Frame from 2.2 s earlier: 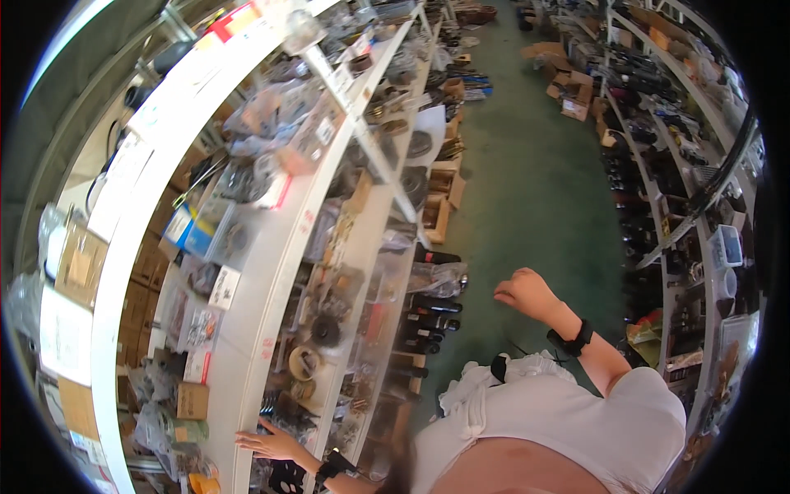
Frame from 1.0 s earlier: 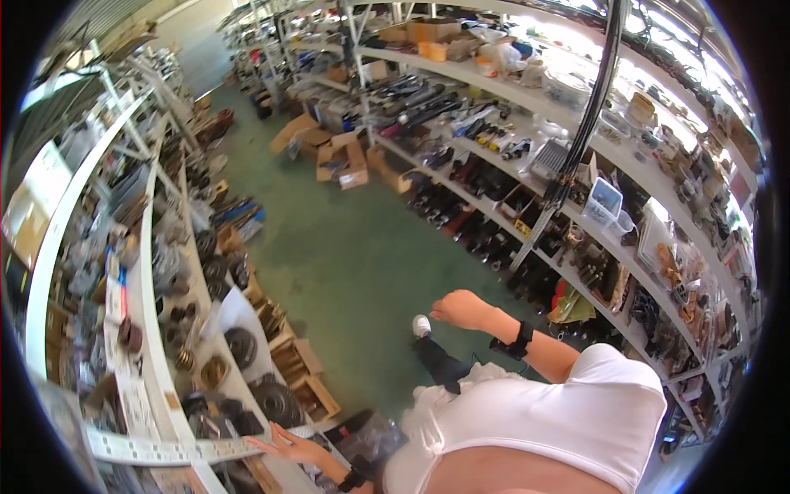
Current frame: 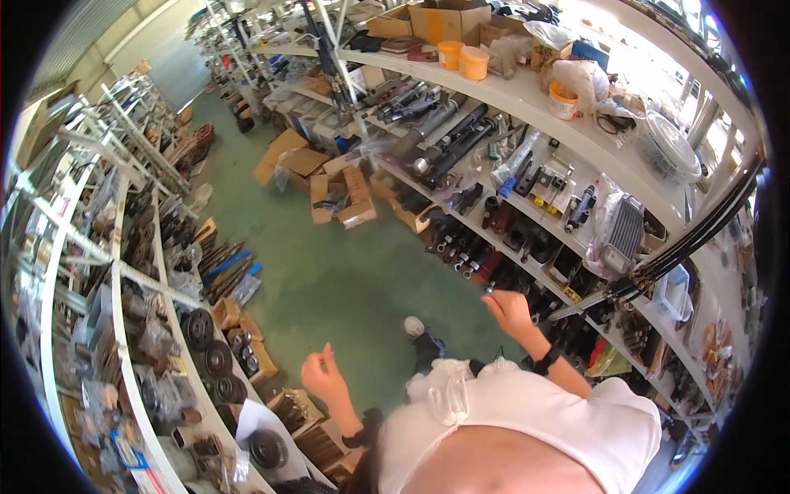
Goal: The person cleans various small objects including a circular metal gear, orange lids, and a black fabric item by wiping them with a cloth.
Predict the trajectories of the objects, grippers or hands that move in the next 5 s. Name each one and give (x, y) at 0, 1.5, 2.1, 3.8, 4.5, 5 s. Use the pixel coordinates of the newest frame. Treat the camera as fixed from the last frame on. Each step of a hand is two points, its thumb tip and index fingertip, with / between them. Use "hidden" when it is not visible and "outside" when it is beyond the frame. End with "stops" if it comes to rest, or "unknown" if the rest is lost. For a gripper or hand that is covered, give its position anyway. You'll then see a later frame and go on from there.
black cloth: (363, 42) (374, 45) (364, 49) (347, 40) (350, 42) (373, 49)
left hand: (320, 351)/(323, 357) (393, 67)/(390, 62) (403, 93)/(406, 80) (406, 37)/(407, 33) (409, 45)/(416, 36) (407, 49)/(416, 39)
right hand: (487, 297)/(488, 293) (407, 165)/(416, 166) (394, 92)/(404, 70) (373, 76)/(379, 64) (369, 79)/(384, 66) (390, 69)/(407, 62)

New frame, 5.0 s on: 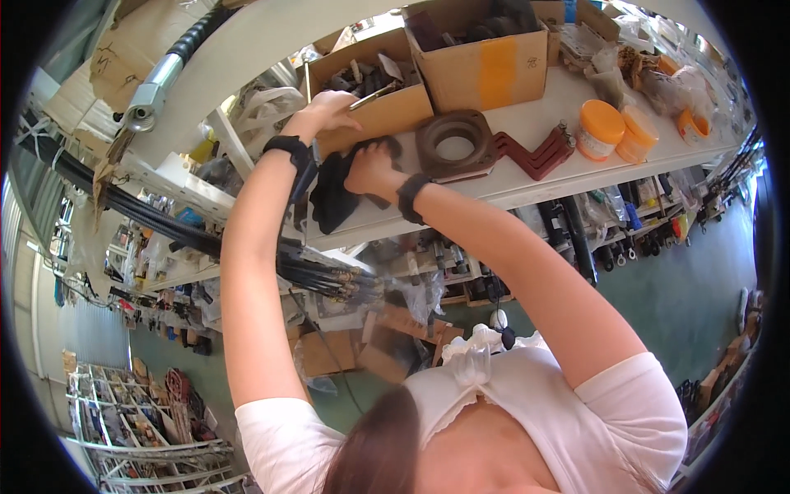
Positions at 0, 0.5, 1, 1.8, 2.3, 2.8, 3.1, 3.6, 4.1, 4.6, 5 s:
black cloth: (343, 185) (326, 195) (374, 214) (570, 295) (639, 373) (656, 373) (653, 334) (673, 186) (603, 129) (614, 139) (615, 141)
pale orange lidded jar: (637, 135) (637, 135) (637, 135) (637, 135) (637, 135) (637, 135) (637, 135) (632, 136) (612, 137) (605, 135) (603, 135)
left hand: (361, 137)/(349, 112) (354, 135)/(350, 114) (384, 221)/(368, 199) (562, 270)/(565, 255) (631, 362)/(641, 350) (659, 354)/(662, 341) (654, 327)/(658, 316) (622, 164)/(600, 122) (609, 146)/(576, 101) stops
right hand: (350, 184)/(358, 155) (321, 197)/(326, 177) (406, 233)/(402, 202) (580, 286)/(585, 269) (643, 384)/(650, 377) (662, 381)/(661, 378) (661, 330)/(666, 317) (675, 175)/(680, 158) (606, 144)/(595, 123) (614, 145)/(605, 128) (614, 145)/(603, 127)

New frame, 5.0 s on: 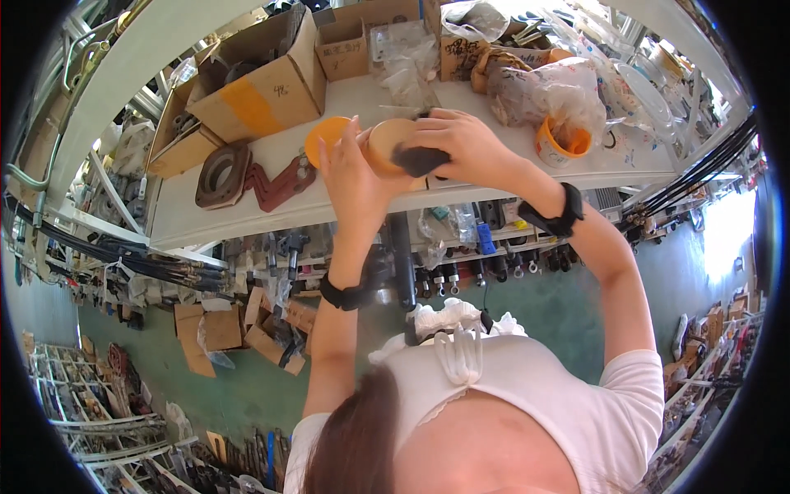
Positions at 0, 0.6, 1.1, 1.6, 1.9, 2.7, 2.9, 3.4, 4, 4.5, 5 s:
black cloth: (421, 156) (442, 138) (460, 140) (458, 127) (467, 143) (504, 141) (481, 153) (494, 155) (503, 297) (571, 354) (607, 337)
pale orange lidded jar: (394, 151) (405, 149) (424, 149) (430, 154) (420, 149) (414, 141) (397, 146) (401, 155) stops
left hand: (412, 167)/(356, 119) (412, 163)/(360, 114) (437, 168)/(389, 107) (438, 175)/(391, 109) (428, 164)/(386, 106) (432, 180)/(417, 148) (415, 185)/(407, 156) (439, 247)/(438, 225) (500, 301)/(504, 283) (561, 342)/(564, 335) (608, 310)/(613, 307)
right hand: (421, 161)/(401, 141) (418, 133)/(412, 111) (424, 123)/(422, 104) (424, 134)/(422, 111) (469, 165)/(461, 138) (479, 180)/(474, 155) (470, 199)/(459, 172) (473, 210)/(466, 175) (524, 286)/(527, 269) (583, 346)/(590, 334) (617, 345)/(626, 333)

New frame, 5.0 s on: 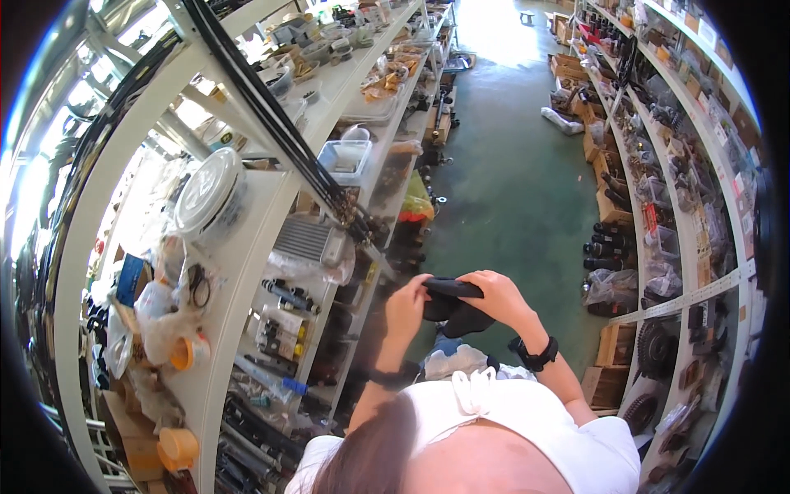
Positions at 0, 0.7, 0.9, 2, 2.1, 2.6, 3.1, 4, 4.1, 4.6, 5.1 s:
black cloth: (453, 305) (449, 202) (483, 162) (521, 77) (517, 71) (528, 55) (520, 44) (467, 18) (459, 9) (425, 5) (425, 9)
left hand: (425, 291)/(429, 279) (423, 188)/(425, 178) (456, 165)/(459, 158) (499, 73)/(500, 72) (494, 68)/(496, 67) (510, 56)/(512, 53) (503, 35)/(504, 31) (462, 17)/(460, 16) (459, 12)/(456, 11) (432, 6)/(429, 8) (430, 6)/(425, 8)
right hand: (468, 298)/(460, 280) (468, 206)/(471, 194) (507, 160)/(509, 148) (538, 81)/(541, 76) (533, 76)/(537, 71) (539, 59)/(544, 57) (527, 50)/(530, 52) (469, 17)/(464, 16) (459, 6)/(453, 4) (410, 4)/(404, 4) (405, 6)/(403, 6)

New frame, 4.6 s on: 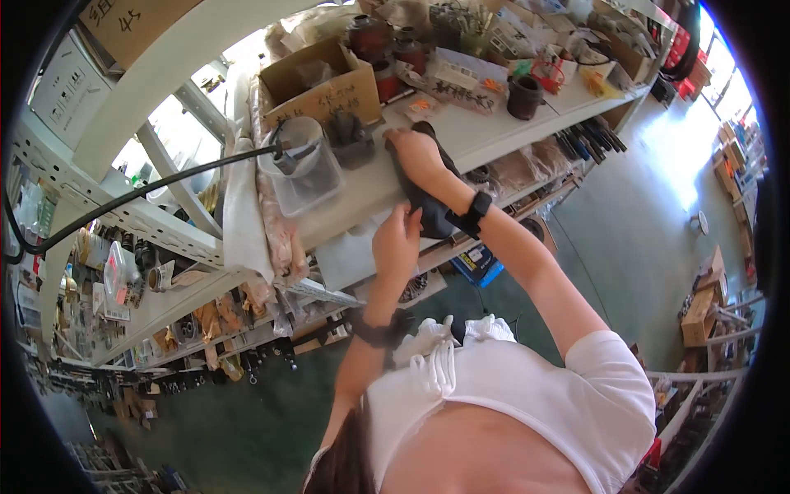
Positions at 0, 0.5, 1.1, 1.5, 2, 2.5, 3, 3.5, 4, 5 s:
black cloth: (426, 185) (422, 189) (424, 188) (412, 197) (398, 225) (409, 238) (376, 224) (370, 198) (342, 200) (362, 203)
left hand: (419, 216)/(409, 212) (414, 210)/(400, 202) (418, 227)/(411, 219) (395, 224)/(389, 216) (388, 230)/(395, 228) (387, 240)/(384, 235) (363, 244)/(349, 240) (364, 236)/(349, 225) (364, 250)/(343, 250) (352, 238)/(339, 230)
right hand: (403, 149)/(389, 138) (399, 139)/(398, 134) (408, 176)/(403, 168) (389, 194)/(383, 188) (395, 231)/(387, 221) (436, 220)/(430, 210) (374, 206)/(370, 181) (353, 186)/(351, 171) (323, 218)/(300, 205) (356, 194)/(348, 170)

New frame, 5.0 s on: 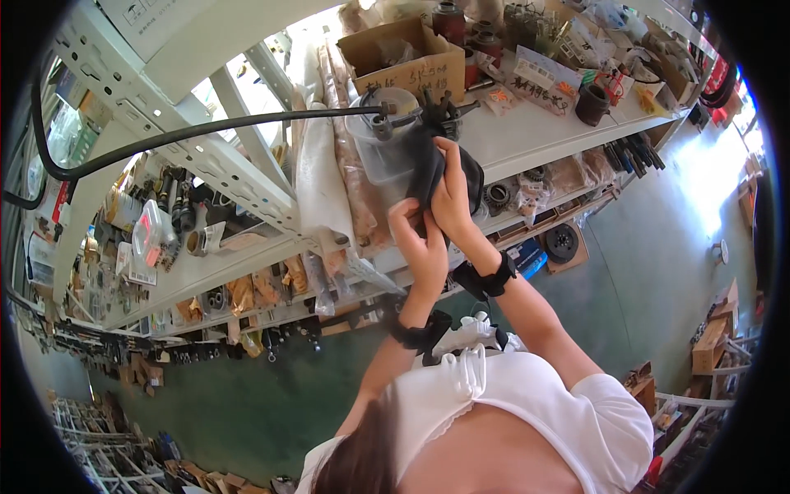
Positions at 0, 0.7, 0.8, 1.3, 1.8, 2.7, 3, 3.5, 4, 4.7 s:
black cloth: (442, 180) (435, 189) (473, 185) (486, 142) (492, 167) (458, 207) (451, 203) (517, 161) (527, 166) (542, 168)
left hand: (428, 213)/(416, 204) (439, 223)/(423, 215) (464, 221)/(457, 211) (459, 185)/(452, 170) (458, 225)/(457, 212) (438, 266)/(436, 259) (437, 257)/(430, 246) (471, 146)/(473, 135) (473, 173)/(476, 157) (512, 175)/(518, 161)
right hand: (435, 170)/(431, 146) (445, 191)/(440, 167) (485, 190)/(497, 160) (453, 141)/(445, 117) (473, 184)/(465, 157) (431, 215)/(421, 197) (445, 205)/(434, 183) (501, 133)/(506, 111) (522, 167)/(522, 137) (537, 184)/(538, 171)

